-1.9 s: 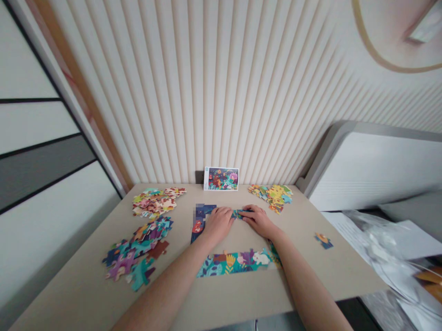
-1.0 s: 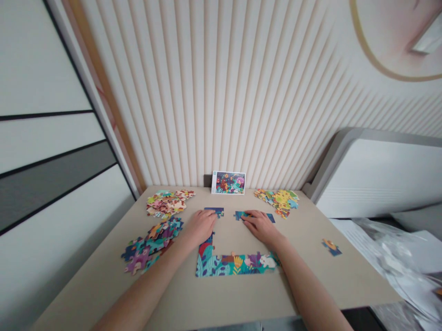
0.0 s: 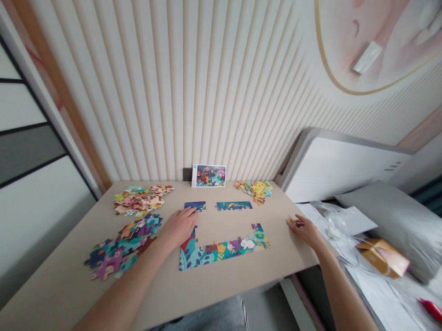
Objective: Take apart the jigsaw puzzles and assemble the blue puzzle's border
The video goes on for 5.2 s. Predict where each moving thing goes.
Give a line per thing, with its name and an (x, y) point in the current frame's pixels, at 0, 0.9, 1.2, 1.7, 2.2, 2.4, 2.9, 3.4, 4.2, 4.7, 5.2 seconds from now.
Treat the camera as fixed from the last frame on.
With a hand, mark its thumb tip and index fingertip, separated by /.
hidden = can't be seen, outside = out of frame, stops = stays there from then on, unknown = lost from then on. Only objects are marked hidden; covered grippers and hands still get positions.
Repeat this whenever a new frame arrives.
blue and orange puzzle piece: (298, 222) (212, 212) (209, 211) (203, 206) (208, 206) stops
left hand: (195, 220)/(200, 214) (196, 219)/(201, 214) (194, 217)/(200, 213) (198, 215)/(203, 209) (203, 213)/(207, 206) (202, 214)/(206, 207) (203, 215)/(206, 207) (202, 215)/(205, 207) (202, 226)/(205, 222) (195, 277)/(205, 261) (191, 279)/(199, 271)
right hand: (289, 224)/(293, 217) (212, 217)/(212, 210) (213, 215)/(208, 207) (213, 211)/(204, 210) (219, 212)/(215, 204) (221, 209)/(216, 205) (219, 208)/(214, 204) (218, 208)/(213, 206) (260, 225)/(254, 219) (259, 243)/(255, 233) (271, 239)/(265, 235)

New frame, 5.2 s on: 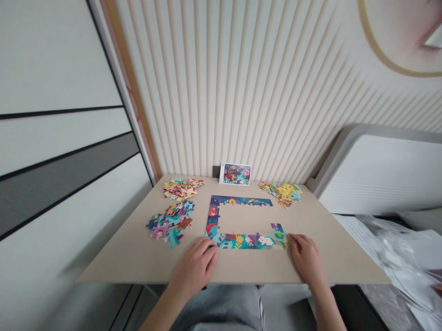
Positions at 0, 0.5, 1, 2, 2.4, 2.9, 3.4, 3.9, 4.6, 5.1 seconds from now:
bunch of dark blue puzzle pieces: (153, 223) (153, 223) (153, 223) (153, 223) (153, 223) (153, 223) (153, 223) (153, 223) (153, 226) (152, 233)
left hand: (213, 255)/(221, 251) (214, 255)/(220, 253) (214, 255)/(219, 252) (214, 256)/(217, 254) (213, 255)/(216, 252) (161, 240)/(165, 229) (161, 240)/(163, 226) (163, 243)/(166, 232) (169, 245)/(171, 230) (162, 241)/(164, 231)

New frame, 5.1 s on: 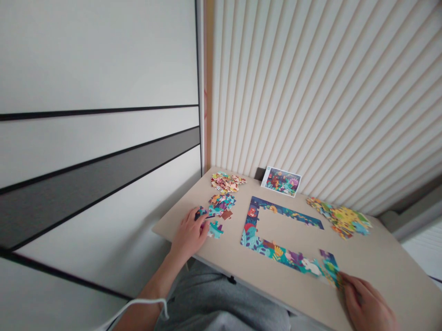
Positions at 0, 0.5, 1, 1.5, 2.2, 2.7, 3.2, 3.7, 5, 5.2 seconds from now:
pink and purple edge piece: hidden hidden (204, 210) (204, 210) (204, 207) (243, 226) (312, 246) (332, 242) (321, 233) (322, 234)
bunch of dark blue puzzle pieces: (200, 213) (202, 218) (191, 209) stops
left hand: (207, 223)/(209, 215) (204, 222)/(206, 216) (191, 210)/(190, 203) (200, 211)/(203, 205) (205, 208)/(203, 205) (243, 229)/(242, 226) (275, 260)/(283, 253) (277, 271)/(284, 267) stops
right hand: (345, 288)/(340, 277) (345, 287)/(340, 276) (345, 288)/(340, 276) (344, 288)/(340, 277) (343, 286)/(339, 275) (333, 280)/(323, 268) (317, 249)/(315, 243) (338, 243)/(335, 237) (320, 229)/(324, 231) (321, 229)/(325, 231)

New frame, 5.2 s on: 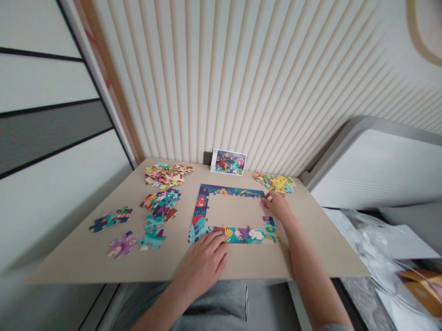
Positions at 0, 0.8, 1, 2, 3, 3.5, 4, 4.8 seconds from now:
purple edge piece: hidden hidden hidden hidden hidden (158, 214) (154, 215) (193, 224)
left hand: (226, 255)/(231, 248) (225, 254)/(232, 247) (226, 254)/(232, 247) (225, 254)/(232, 248) (213, 245)/(217, 235) (154, 232)/(158, 221) (155, 221)/(153, 209) (188, 221)/(190, 211)
right hand: (263, 199)/(267, 199) (263, 203)/(261, 198) (263, 205)/(261, 199) (262, 205)/(260, 200) (267, 200)/(264, 198) (265, 201)/(263, 199) (265, 202)/(263, 200) (259, 200)/(255, 197)

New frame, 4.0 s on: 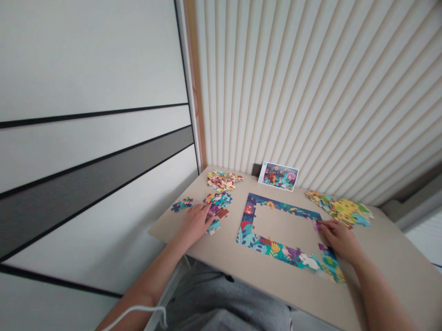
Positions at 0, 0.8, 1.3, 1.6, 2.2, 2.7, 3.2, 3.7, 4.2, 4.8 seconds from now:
purple edge piece: (213, 211) (245, 225) (292, 243) (331, 238) (323, 239) (322, 239) (321, 239) (323, 241) stops
left hand: (213, 216)/(212, 206) (240, 222)/(241, 214) (265, 241)/(270, 235) (260, 250)/(268, 244) stops
right hand: (321, 227)/(318, 225) (315, 222)/(308, 217) (297, 242)/(292, 236) (335, 234)/(333, 230) (325, 237)/(322, 232) (324, 239)/(318, 237) (321, 238)/(315, 231) (320, 237)/(315, 231) (320, 238)/(317, 229) (319, 238)/(320, 231)

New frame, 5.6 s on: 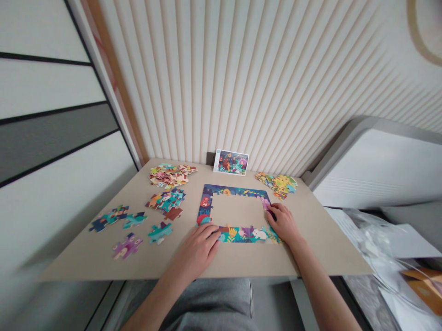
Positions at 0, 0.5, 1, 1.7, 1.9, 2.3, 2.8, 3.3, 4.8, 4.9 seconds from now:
light purple patterned puzzle piece: (127, 246) (127, 246) (127, 246) (127, 246) (127, 246) (127, 246) (127, 246) (153, 230) (218, 231) (221, 233)
left hand: (218, 241)/(225, 235) (218, 241)/(224, 234) (216, 240)/(223, 232) (213, 237)/(214, 225) (213, 236)/(214, 224) (209, 240)/(213, 231) (124, 250)/(117, 230) (149, 234)/(149, 227) (212, 234)/(210, 228) (214, 235)/(212, 233)
right hand: (268, 213)/(266, 208) (277, 209)/(273, 203) (274, 213)/(270, 205) (276, 214)/(268, 207) (277, 214)/(270, 205) (276, 216)/(271, 209) (276, 217)/(271, 209) (275, 217)/(270, 210) (247, 226)/(242, 217) (230, 234)/(225, 223)

